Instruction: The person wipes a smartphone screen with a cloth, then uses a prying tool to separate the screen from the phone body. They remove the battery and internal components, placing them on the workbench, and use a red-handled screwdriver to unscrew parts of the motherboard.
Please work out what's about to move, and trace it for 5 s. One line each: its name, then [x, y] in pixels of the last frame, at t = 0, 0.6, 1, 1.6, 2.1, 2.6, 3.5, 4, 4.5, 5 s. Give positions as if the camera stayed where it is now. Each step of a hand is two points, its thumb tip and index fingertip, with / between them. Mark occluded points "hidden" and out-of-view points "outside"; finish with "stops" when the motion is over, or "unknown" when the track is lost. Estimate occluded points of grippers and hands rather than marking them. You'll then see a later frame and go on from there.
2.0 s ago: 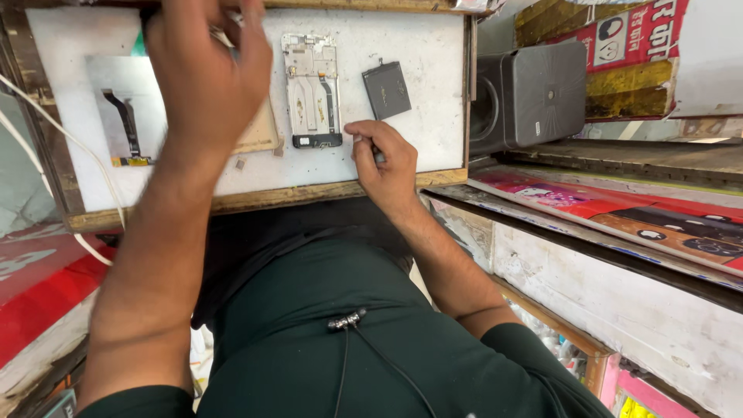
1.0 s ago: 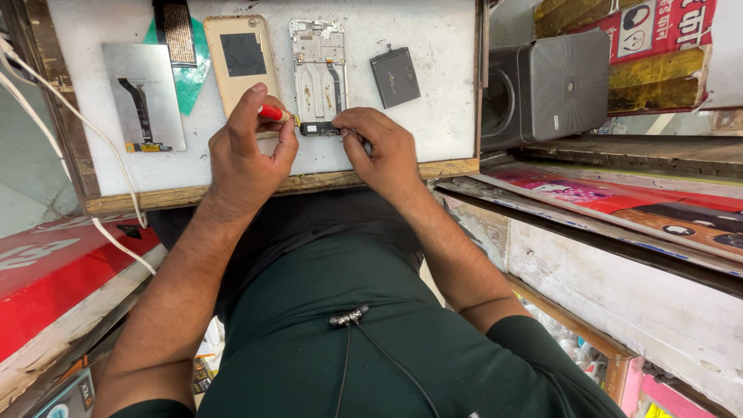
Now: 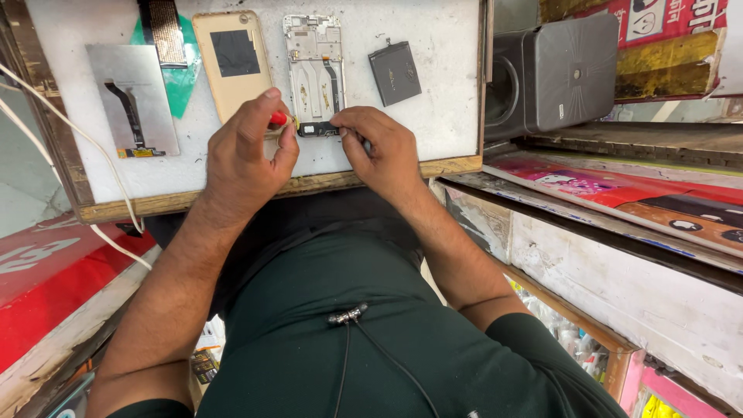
left hand: [292, 123]/[272, 91] [311, 128]/[283, 117] [305, 123]/[295, 76] [299, 135]/[315, 114] [307, 132]/[308, 103] [301, 126]/[307, 104] [302, 120]/[288, 80] [287, 123]/[266, 91] [302, 138]/[309, 108] [301, 131]/[292, 95]
right hand: [344, 126]/[333, 115] [343, 125]/[331, 114] [332, 127]/[324, 110] [301, 141]/[305, 103] [305, 138]/[303, 104] [304, 135]/[302, 100] [308, 136]/[307, 104] [325, 119]/[327, 114] [357, 109]/[347, 106] [323, 117]/[322, 111]

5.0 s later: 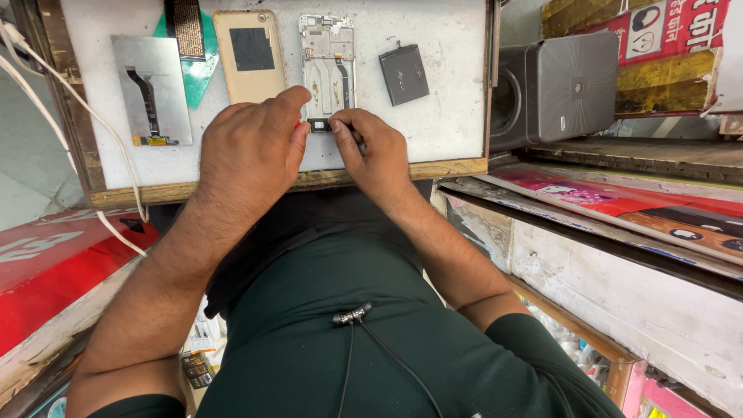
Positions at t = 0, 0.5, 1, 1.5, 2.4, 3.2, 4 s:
left hand: [308, 130]/[300, 93] [319, 128]/[316, 102] [318, 129]/[319, 101] [321, 127]/[298, 114] [316, 123]/[323, 95] [324, 125]/[323, 89] [314, 102]/[295, 75]
right hand: [329, 116]/[328, 111] [341, 126]/[335, 117] [340, 127]/[336, 117] [329, 144]/[334, 135] [325, 134]/[329, 123] [334, 127]/[336, 115] [336, 123]/[337, 110]

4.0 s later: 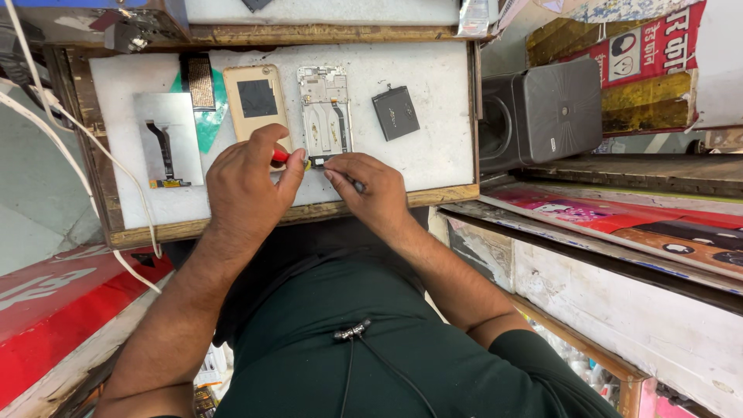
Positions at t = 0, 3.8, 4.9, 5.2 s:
red-handled screwdriver: [282, 158] [222, 181] [318, 148] hidden
left hand: [302, 154]/[283, 132] [236, 191]/[238, 165] [339, 144]/[327, 119] [350, 161]/[349, 140]
right hand: [324, 171]/[324, 159] [691, 133]/[696, 115] [350, 158]/[352, 136] [352, 156]/[353, 135]

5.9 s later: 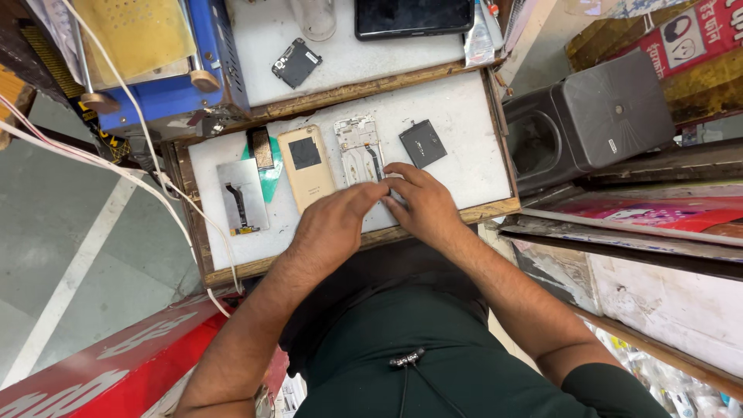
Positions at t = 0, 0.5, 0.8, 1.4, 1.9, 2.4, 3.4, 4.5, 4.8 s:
red-handled screwdriver: hidden hidden hidden [349, 192] [353, 187] hidden hidden hidden [372, 152]
left hand: [368, 205]/[376, 188] [369, 204]/[375, 181] [362, 199]/[374, 179] [364, 184]/[349, 174] [367, 182]/[353, 167] [381, 194]/[387, 172] [384, 185]/[382, 173] [383, 162]/[382, 137] [382, 156]/[377, 133]
right hand: [380, 197]/[378, 178] [384, 199]/[377, 177] [381, 201]/[376, 180] [375, 199]/[372, 179] [379, 203]/[379, 187] [394, 192]/[386, 179] [391, 186]/[386, 168] [385, 170]/[382, 152] [384, 168]/[383, 152]

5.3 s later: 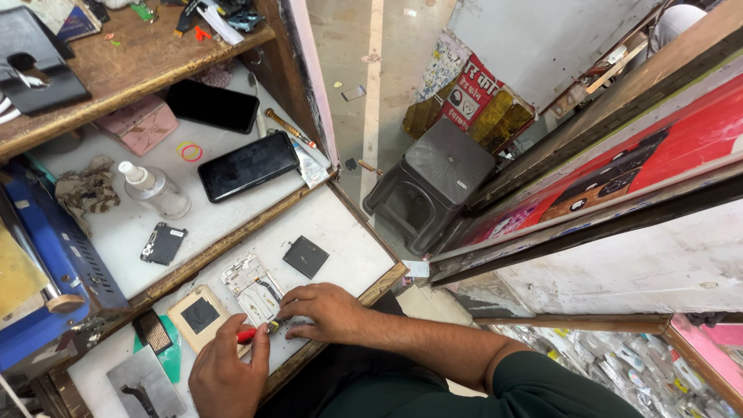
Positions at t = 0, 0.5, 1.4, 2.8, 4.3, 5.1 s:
red-handled screwdriver: [248, 334] [269, 301] hidden hidden hidden [269, 318]
left hand: [264, 326]/[241, 316] [281, 298]/[260, 281] [302, 283]/[300, 265] [303, 282]/[303, 263] [300, 274]/[289, 268] [284, 309]/[267, 303]
right hand: [283, 339]/[281, 322] [308, 276]/[283, 262] [311, 274]/[291, 255] [313, 264]/[297, 245] [303, 288]/[295, 274] [304, 299]/[293, 285]

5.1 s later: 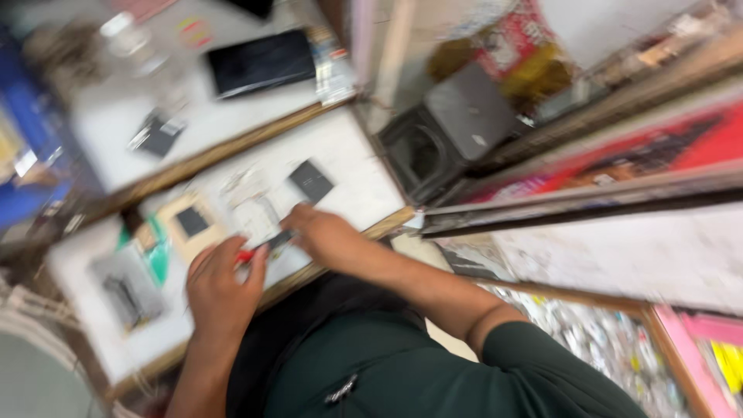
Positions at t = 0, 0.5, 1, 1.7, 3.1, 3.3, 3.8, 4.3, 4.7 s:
red-handled screwdriver: [246, 255] [272, 248] [258, 238] [223, 243] [222, 256] [242, 252] [277, 233] [278, 237] [173, 223]
small black phone speaker module: [277, 240] [277, 240] [277, 240] [265, 228] [185, 235] [185, 235] [185, 235] [185, 235] hidden
left hand: [264, 248]/[246, 239] [284, 250]/[259, 221] [274, 236]/[268, 228] [240, 240]/[234, 236] [230, 253]/[215, 245] [247, 254]/[235, 242] [270, 238]/[264, 219] [267, 232]/[263, 216] [186, 208]/[185, 204]
right hand: [286, 242]/[276, 225] [283, 239]/[279, 218] [283, 235]/[275, 219] [281, 223]/[277, 215] [270, 235]/[264, 220] [268, 227]/[262, 218] [277, 186]/[260, 174] [272, 188]/[254, 178] [270, 208]/[257, 199]

